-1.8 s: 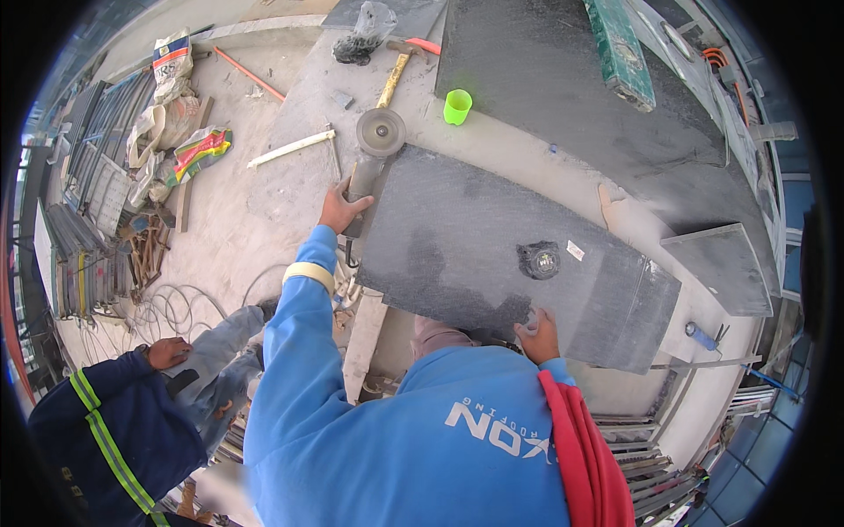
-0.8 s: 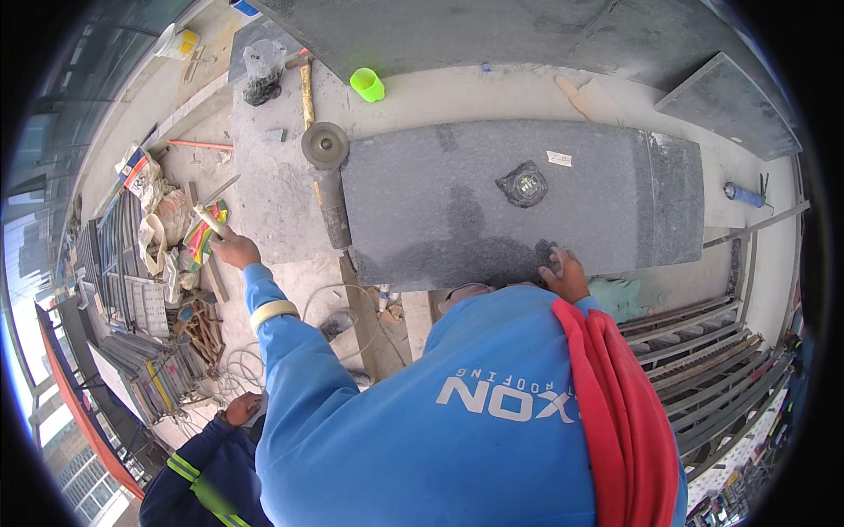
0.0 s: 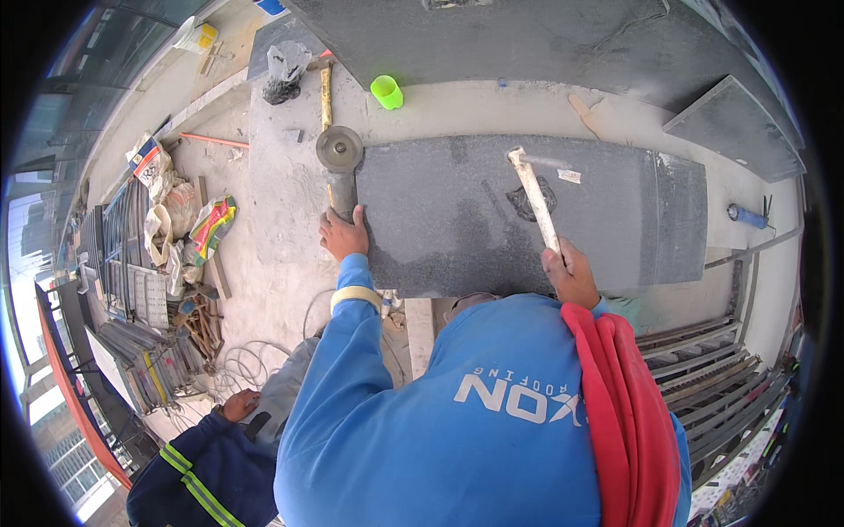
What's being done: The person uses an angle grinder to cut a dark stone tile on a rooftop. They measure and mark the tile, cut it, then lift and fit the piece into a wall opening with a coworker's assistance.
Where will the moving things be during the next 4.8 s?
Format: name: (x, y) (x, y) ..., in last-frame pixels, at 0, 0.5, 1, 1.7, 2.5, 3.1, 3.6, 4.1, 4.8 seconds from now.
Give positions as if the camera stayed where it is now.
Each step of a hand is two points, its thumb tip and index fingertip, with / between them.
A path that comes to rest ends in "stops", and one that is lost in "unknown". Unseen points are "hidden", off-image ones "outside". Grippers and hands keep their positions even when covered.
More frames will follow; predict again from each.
angle grinder: (342, 184) (321, 192) (321, 194) (331, 198) stops
white L-shaped measuring tool: (535, 200) (538, 202) (585, 216) (639, 212) (679, 211) (612, 205) stops
small dark stone tile offcut: (677, 220) (677, 220) (677, 220) (677, 220) (677, 220) (653, 206) (666, 217) (675, 378) (633, 351)
left hand: (355, 211)/(324, 214) (342, 207)/(322, 215) (335, 209)/(311, 213) (420, 278)/(444, 279) (407, 274)/(425, 269) (402, 268)/(417, 259) (443, 272)/(445, 265) (445, 270)/(409, 266) (425, 250)/(438, 254)
right hand: (546, 253)/(545, 257) (546, 250)/(545, 263) (570, 260)/(573, 253) unknown

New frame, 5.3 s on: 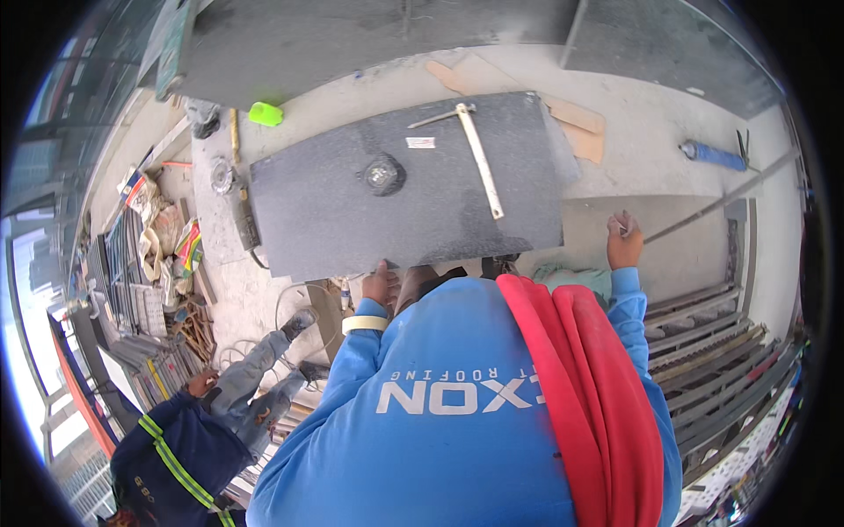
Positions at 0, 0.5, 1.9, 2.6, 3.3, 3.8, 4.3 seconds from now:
angle grinder: (239, 211) (239, 198) (466, 257) (539, 263) (548, 180) (529, 171) (539, 118)
white L-shaped measuring tool: (480, 161) (499, 144) (332, 176) stops
left hand: (381, 261)/(393, 271) (259, 209)/(242, 215) (442, 218)/(463, 214) (518, 212)/(538, 207) (522, 130)/(550, 143) (503, 185)/(516, 200) (537, 115)/(536, 130)
right hand: (612, 220)/(624, 210) (504, 187)/(524, 176) (482, 314)/(464, 291) (527, 318)/(547, 300) (535, 237)/(546, 219) (513, 221)/(515, 207) (524, 170)/(546, 152)

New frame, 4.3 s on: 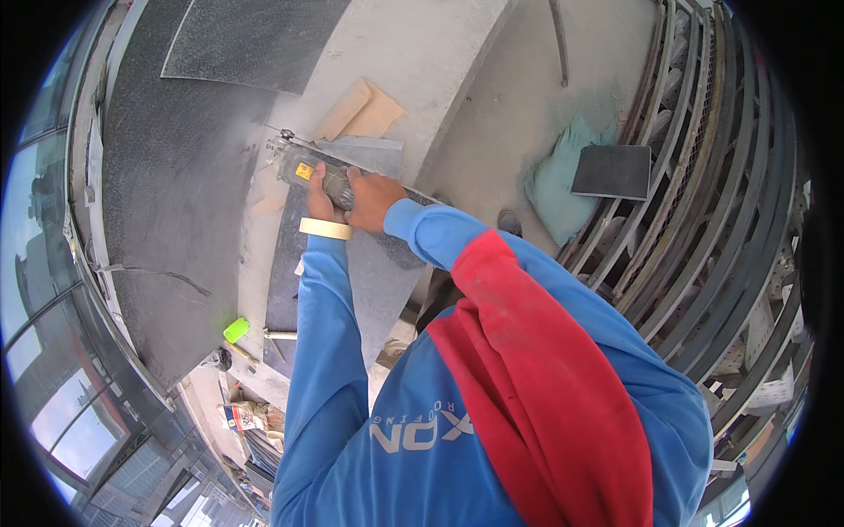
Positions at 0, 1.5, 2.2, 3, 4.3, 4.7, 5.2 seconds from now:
angle grinder: (314, 171) (320, 174) (339, 184) (376, 199) (408, 221) (417, 219) (425, 226)
left hand: (316, 165)/(336, 166) (319, 166)/(336, 167) (339, 176)/(359, 176) (378, 190)/(395, 190) (410, 210)/(422, 204) (417, 208)/(431, 202) (426, 216)/(438, 210)
right hand: (352, 214)/(354, 174) (353, 213)/(358, 187) (378, 227)/(379, 199) (415, 245)/(417, 219) (450, 267)/(450, 242) (461, 267)/(461, 243) (467, 274)/(467, 249)

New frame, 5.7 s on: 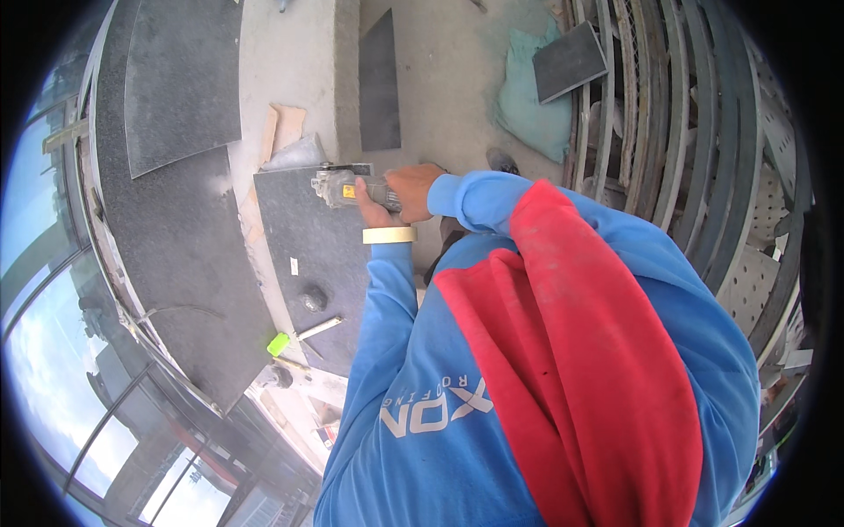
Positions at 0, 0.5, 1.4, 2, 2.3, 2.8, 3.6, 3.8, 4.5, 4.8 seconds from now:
angle grinder: (353, 190) (357, 189) (360, 188) (366, 189) (372, 190) (371, 189) (362, 186) (373, 187) (373, 188) (345, 187)
left hand: (351, 181)/(373, 172) (355, 181)/(374, 171) (358, 180)/(381, 171) (364, 179)/(386, 171) (367, 181)/(389, 172) (370, 179)/(392, 172) (361, 176)/(382, 169) (369, 179)/(390, 171) (369, 180)/(388, 172) (343, 178)/(363, 169)
right hand: (409, 213)/(402, 193) (412, 214)/(405, 193) (416, 213)/(408, 191) (423, 213)/(416, 192) (428, 215)/(420, 194) (428, 215)/(422, 193) (419, 210)/(411, 190) (428, 211)/(420, 193) (429, 208)/(420, 192) (400, 207)/(393, 193)

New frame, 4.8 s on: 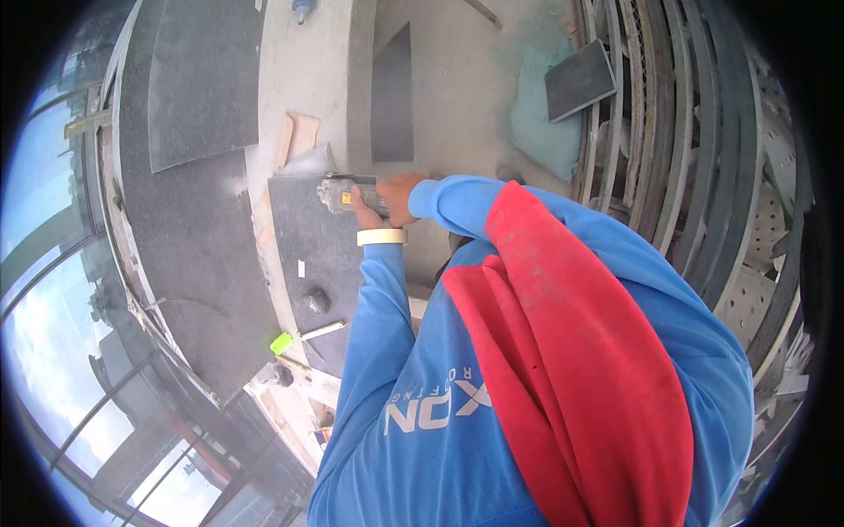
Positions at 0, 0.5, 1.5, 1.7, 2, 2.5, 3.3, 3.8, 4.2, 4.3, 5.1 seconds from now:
angle grinder: (352, 196) (377, 201) (319, 197) (295, 196) (279, 195) (361, 199) (334, 375) (351, 422) (339, 401) stops
left hand: (351, 188)/(371, 181) (382, 194)/(410, 186) (330, 191)/(357, 180) (303, 190)/(325, 179) (287, 186)/(305, 178) (372, 188)/(395, 180) (339, 363)/(341, 336) (367, 411)/(367, 408) (355, 396)/(358, 396) (356, 394)/(358, 395) (358, 400)/(364, 404)
right hand: (402, 219)/(396, 205) (434, 228)/(429, 210) (371, 217)/(366, 194) (340, 212)/(338, 194) (321, 210)/(320, 194) (416, 223)/(411, 195) (391, 362)/(380, 348) (409, 389)/(393, 377) (398, 313)/(384, 296) (401, 310)/(388, 292) (334, 299)/(313, 276)

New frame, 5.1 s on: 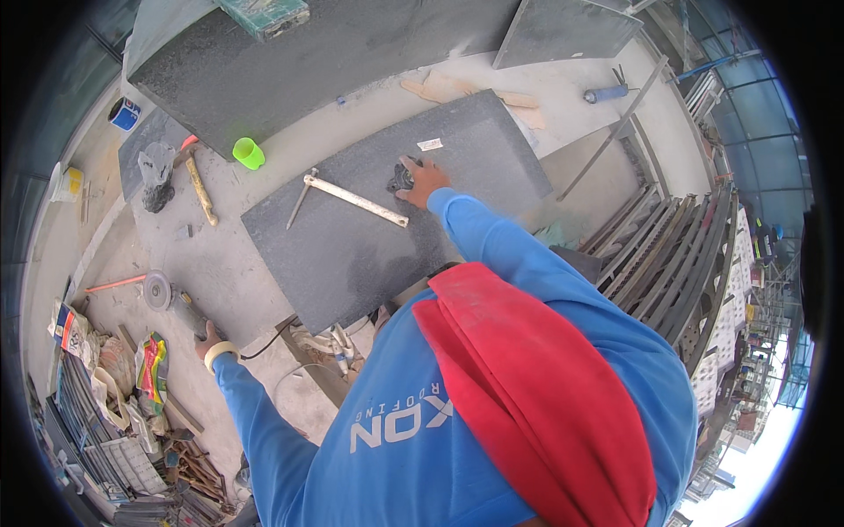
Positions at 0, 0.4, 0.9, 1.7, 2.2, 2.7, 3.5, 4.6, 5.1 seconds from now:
white L-shaped measuring tool: (356, 199) (356, 199) (354, 200) (534, 127) (554, 83) (535, 89) stops
large dark stone tile with white sticker: (393, 211) (393, 211) (393, 211) (393, 211) (393, 211) (403, 204) (387, 206) (382, 218) (378, 220)
black plastic-wrapped tape measure: (405, 177) (471, 164) (554, 104) (551, 96) stops
left hand: (208, 321)/(201, 332) (214, 313)/(202, 329) (362, 216)/(344, 228) (534, 181)/(521, 162) (429, 237)/(407, 234) (442, 267)/(423, 278) (267, 255)/(264, 269) (252, 230)/(272, 255) (237, 221)/(254, 250)
right hand: (399, 196)/(406, 159) (462, 174)/(482, 151) (543, 108)/(560, 104) (528, 134)/(521, 134) (555, 96)/(561, 93) (495, 126)/(498, 108) (498, 102)/(507, 103) (485, 97)/(500, 101) (487, 105)/(500, 107)

